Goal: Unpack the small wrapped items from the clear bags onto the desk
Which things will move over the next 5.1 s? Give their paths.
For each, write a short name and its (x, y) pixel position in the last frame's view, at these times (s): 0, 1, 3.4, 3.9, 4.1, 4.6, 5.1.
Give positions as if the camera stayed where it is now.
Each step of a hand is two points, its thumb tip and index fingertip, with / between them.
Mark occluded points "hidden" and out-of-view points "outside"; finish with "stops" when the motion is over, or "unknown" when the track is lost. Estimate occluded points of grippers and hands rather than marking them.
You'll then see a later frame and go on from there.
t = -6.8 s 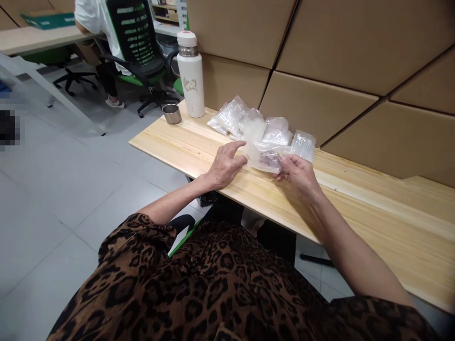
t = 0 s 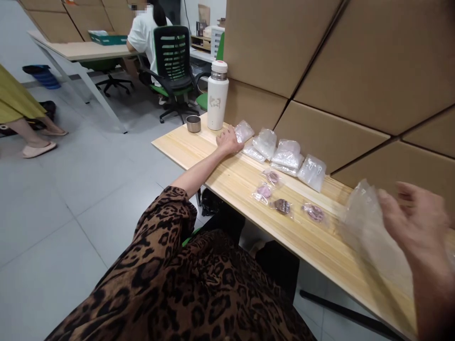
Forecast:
clear plastic bag: (242, 132) (284, 159) hidden (426, 257) stops
clear plastic bag: (265, 142) (265, 142) (265, 142) (265, 142) (267, 141) (284, 141) (289, 165)
left hand: (242, 145)/(231, 126) (276, 164)/(282, 158) (250, 176)/(243, 155) (257, 153)/(249, 139) (261, 146)/(258, 138) (273, 153)/(274, 155) (300, 187)/(290, 175)
right hand: (366, 184)/(373, 179) (308, 176)/(306, 162) unknown

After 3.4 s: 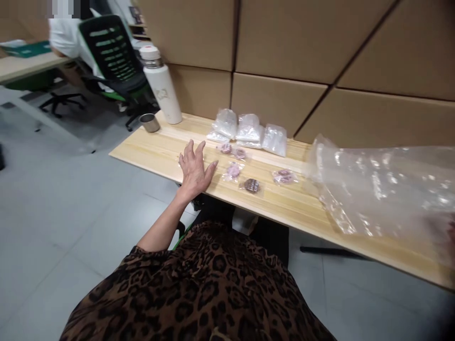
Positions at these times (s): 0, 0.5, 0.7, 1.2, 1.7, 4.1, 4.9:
clear plastic bag: (225, 122) (225, 122) (226, 123) (231, 119) (238, 141) (371, 176) (351, 188)
clear plastic bag: (216, 135) (216, 135) (216, 135) (216, 135) (216, 135) (225, 126) (233, 118)
left hand: (216, 162)/(204, 143) (218, 138)/(208, 126) (223, 130)/(218, 122) (228, 133)/(230, 135) (256, 160)/(248, 150) (225, 140)/(216, 118) (224, 132)/(225, 110)

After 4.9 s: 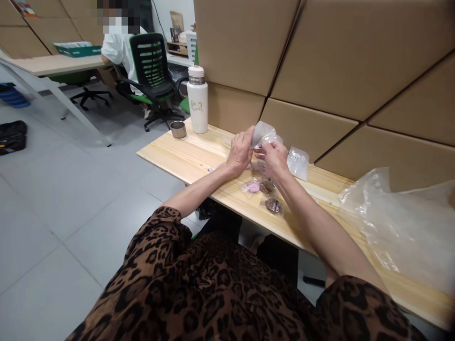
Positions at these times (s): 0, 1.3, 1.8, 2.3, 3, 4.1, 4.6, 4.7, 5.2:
clear plastic bag: (264, 136) hidden (430, 233) (430, 233) (430, 233) (430, 233) hidden hidden hidden
clear plastic bag: (274, 147) (274, 147) (274, 147) (277, 142) (275, 147) hidden hidden (447, 245) (447, 245)
left hand: (251, 148)/(255, 128) (262, 174)/(259, 152) (262, 160)/(260, 141) (270, 146)/(273, 139) (259, 154)/(274, 152) (262, 153)/(257, 143) (270, 167)/(266, 155) (270, 167)/(266, 155) (272, 158)/(267, 153)

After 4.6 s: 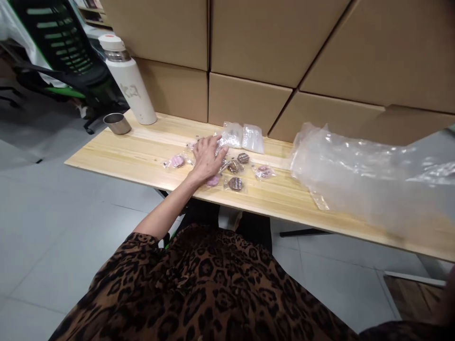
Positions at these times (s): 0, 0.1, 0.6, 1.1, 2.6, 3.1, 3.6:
clear plastic bag: (232, 134) (232, 134) (232, 136) (232, 137) hidden hidden (354, 178)
left hand: (225, 148)/(221, 137) (226, 149)/(222, 138) (229, 139)/(224, 135) (228, 138)/(225, 138) unknown

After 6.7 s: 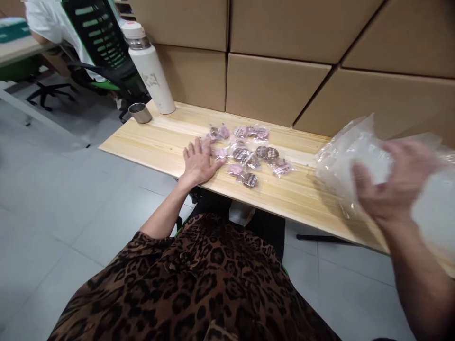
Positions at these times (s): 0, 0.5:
pink wrapped item: (235, 170) (248, 150)
dark brown wrapped item: (267, 153) (275, 146)
left hand: (224, 159)/(207, 138) (246, 136)/(239, 121)
right hand: (320, 177)/(346, 146) (256, 175)/(250, 166)

